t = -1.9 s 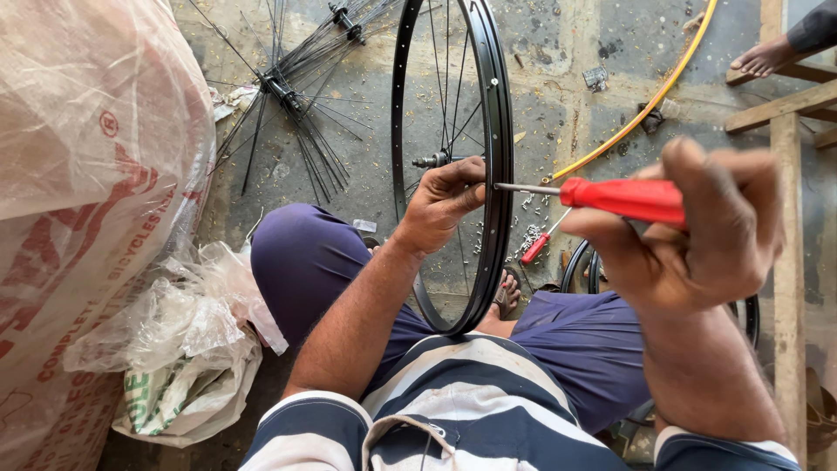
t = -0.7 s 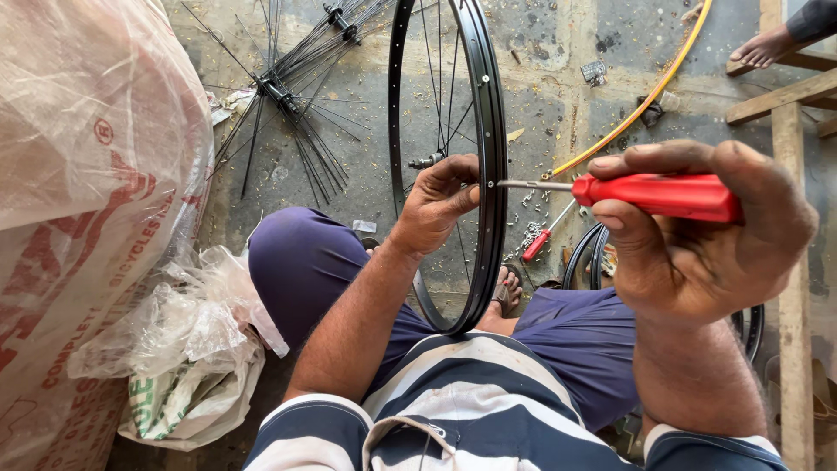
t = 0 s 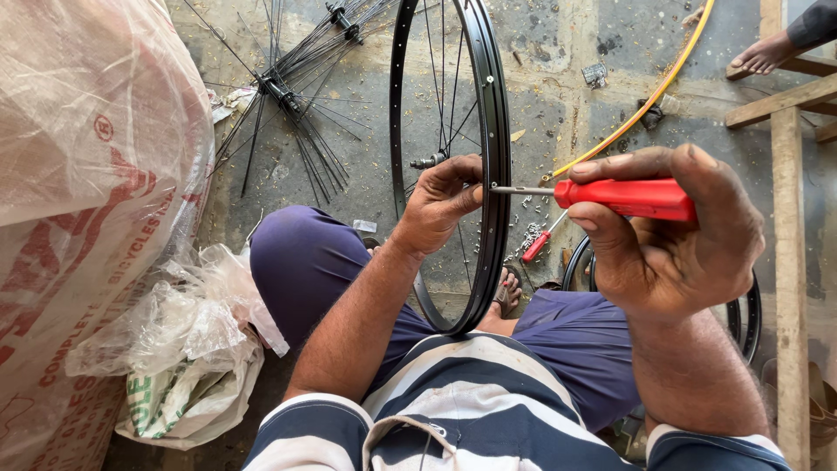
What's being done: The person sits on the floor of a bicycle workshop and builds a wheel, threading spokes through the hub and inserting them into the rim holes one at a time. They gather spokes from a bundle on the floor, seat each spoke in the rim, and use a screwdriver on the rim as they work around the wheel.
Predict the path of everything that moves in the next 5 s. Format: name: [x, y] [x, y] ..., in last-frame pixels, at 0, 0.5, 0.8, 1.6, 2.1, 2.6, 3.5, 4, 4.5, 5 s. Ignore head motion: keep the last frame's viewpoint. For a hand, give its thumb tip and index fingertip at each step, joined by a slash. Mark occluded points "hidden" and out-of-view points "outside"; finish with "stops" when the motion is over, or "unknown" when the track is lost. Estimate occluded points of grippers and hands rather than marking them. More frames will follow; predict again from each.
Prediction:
black bicycle wheel with hub and spokes: [450, 150] [449, 149] [448, 152] [457, 167] [462, 114] [458, 93] [443, 110] [457, 134] [464, 137] [448, 153]
short red-handled screwdriver: [599, 196] [579, 183] [567, 180] [655, 160] [458, 267] stops
left hand: [484, 194]/[489, 181] [484, 194]/[490, 179] [483, 194]/[490, 179] [437, 189]/[445, 167] [445, 159]/[438, 143] [435, 116]/[437, 101] [438, 58]/[444, 54] [461, 70]/[463, 64] [494, 93]/[494, 90] [456, 198]/[469, 191]
right hand: [581, 218]/[688, 154] [579, 213]/[687, 145] [572, 203]/[670, 144] [630, 178]/[649, 181] [476, 251]/[489, 243] [500, 207]/[538, 190] [495, 236]/[486, 231] [517, 209]/[517, 208] [562, 148]/[554, 146] [535, 146]/[534, 153]

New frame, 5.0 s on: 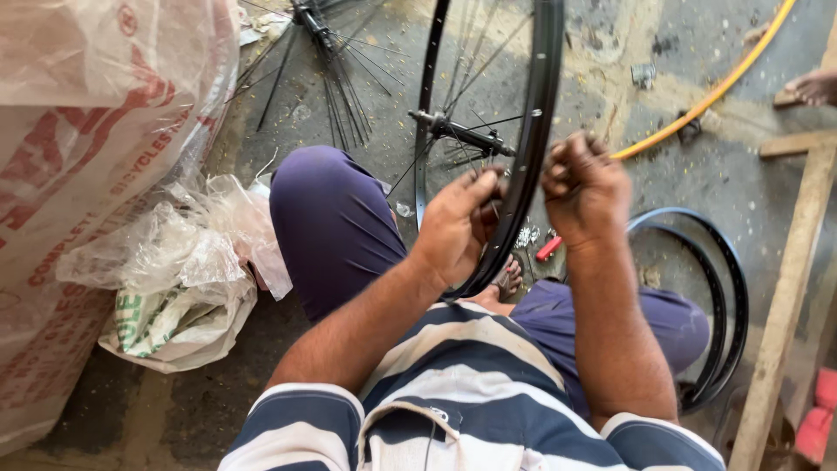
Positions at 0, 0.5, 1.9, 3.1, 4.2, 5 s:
black bicycle wheel with hub and spokes: [487, 128] [521, 150] [543, 141] [546, 122] [527, 137] [533, 140]
left hand: [485, 177]/[498, 172] [536, 205]/[539, 202] [569, 196]/[568, 195] [555, 190]/[571, 177] [519, 162]/[545, 151] [511, 161]/[530, 152]
right hand: [575, 138]/[572, 146] [542, 226]/[517, 232] [604, 232]/[611, 222] [587, 199]/[594, 184] [569, 102]/[597, 92] [555, 174]/[563, 156]

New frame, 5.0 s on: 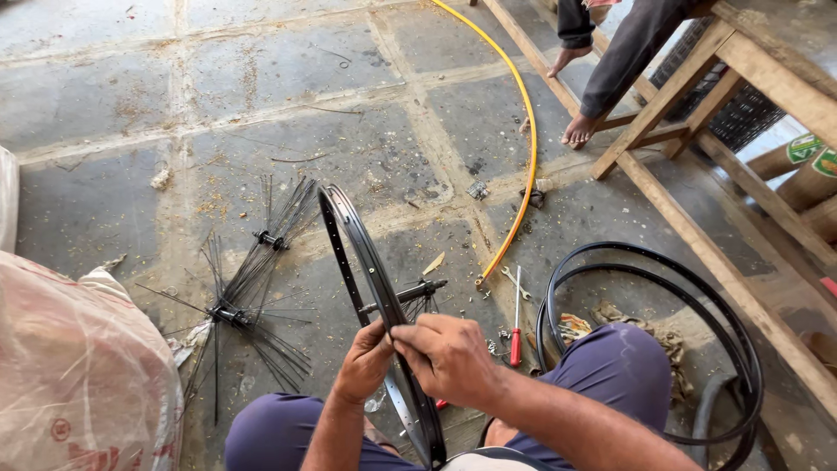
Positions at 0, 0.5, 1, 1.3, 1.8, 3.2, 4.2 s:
black bicycle wheel with hub and spokes: [386, 321] [381, 321] [377, 306] [382, 315] [377, 314] [396, 294] [419, 276]
left hand: [393, 336]/[404, 319] [390, 339]/[404, 318] [417, 338]/[427, 315] [426, 340]/[435, 318] [419, 335]/[431, 316] [403, 310]/[395, 313] [381, 310]/[379, 312]
right hand: [398, 344]/[395, 329] [357, 296]/[373, 274] [377, 293]/[385, 280] [383, 288]/[392, 277] [380, 286]/[388, 277] [366, 261]/[374, 244] [380, 306]/[386, 300]

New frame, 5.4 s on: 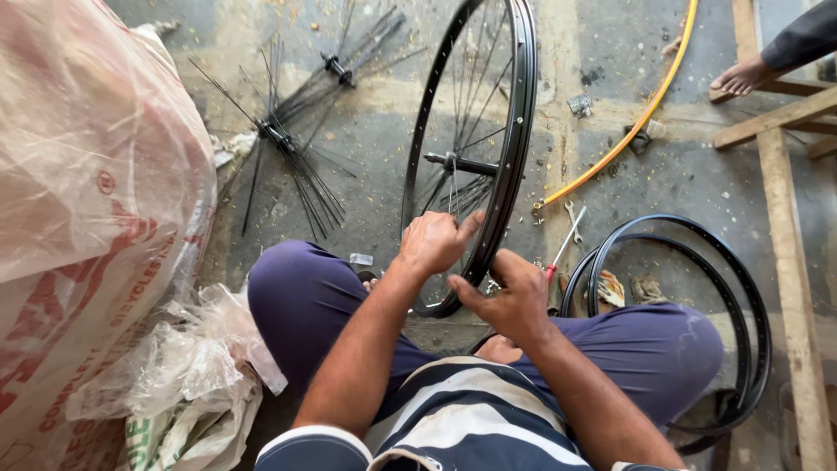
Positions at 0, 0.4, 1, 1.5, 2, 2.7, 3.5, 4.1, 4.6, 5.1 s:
black bicycle wheel with hub and spokes: [471, 157] [481, 181] [476, 192] [480, 193] [479, 194] [478, 194] [477, 196] [482, 203] stops
left hand: [478, 213]/[451, 239] [507, 204]/[514, 198] [506, 220]/[518, 211] [512, 220]/[522, 211] [512, 225]/[523, 214] [515, 225]/[527, 215] [514, 222]/[525, 209] [513, 209]/[530, 197] stops
right hand: [460, 283]/[478, 266] [500, 274]/[516, 272] [503, 301]/[506, 288] [549, 268]/[543, 260] [568, 250]/[559, 251] [558, 238]/[558, 226] [534, 224]/[533, 211] [536, 218]/[538, 203] [537, 216]/[541, 205] [554, 268]/[556, 254]

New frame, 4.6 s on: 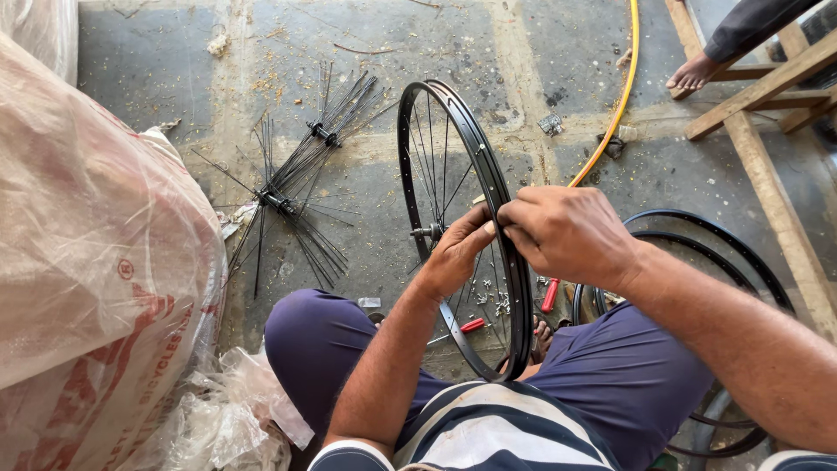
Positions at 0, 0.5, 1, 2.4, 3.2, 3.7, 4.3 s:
short red-handled screwdriver: [463, 328] [463, 328] [463, 328] [463, 328] [463, 328] [487, 318] [619, 172]
left hand: [493, 228]/[509, 214] [492, 228]/[509, 218] [487, 231]/[502, 222] [486, 224]/[497, 216] [426, 210]/[432, 191] [447, 213]/[451, 198] [477, 215]/[481, 202]
right hand: [512, 231]/[513, 221] [540, 277]/[541, 263] [656, 405]/[657, 403] [519, 228]/[525, 217] [506, 308]/[503, 300] [490, 330]/[482, 320] [630, 180]/[710, 124]

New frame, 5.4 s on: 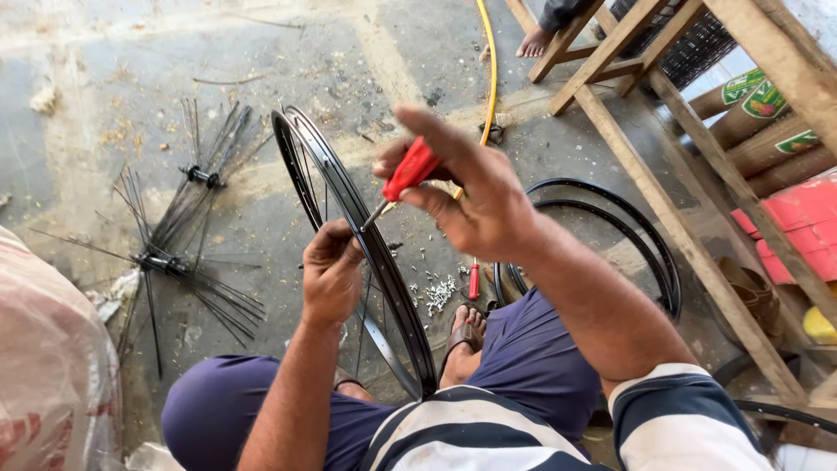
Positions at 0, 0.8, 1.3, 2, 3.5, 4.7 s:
black bicycle wheel with hub and spokes: [356, 251] [351, 255] [355, 257] [366, 260] [355, 227] [365, 254]
short red-handled screwdriver: [400, 181] [372, 192] [393, 187] [440, 174] [419, 320] [419, 320]
left hand: [361, 242]/[359, 234] [365, 241]/[365, 228] [359, 245]/[355, 228] [354, 235]/[354, 220] [343, 218]/[344, 205] [425, 314]/[385, 277]
right hand: [405, 196]/[417, 118] [392, 203]/[414, 117] [376, 211]/[399, 125] [381, 205]/[380, 135] [419, 293]/[418, 290] [560, 335]/[559, 352]

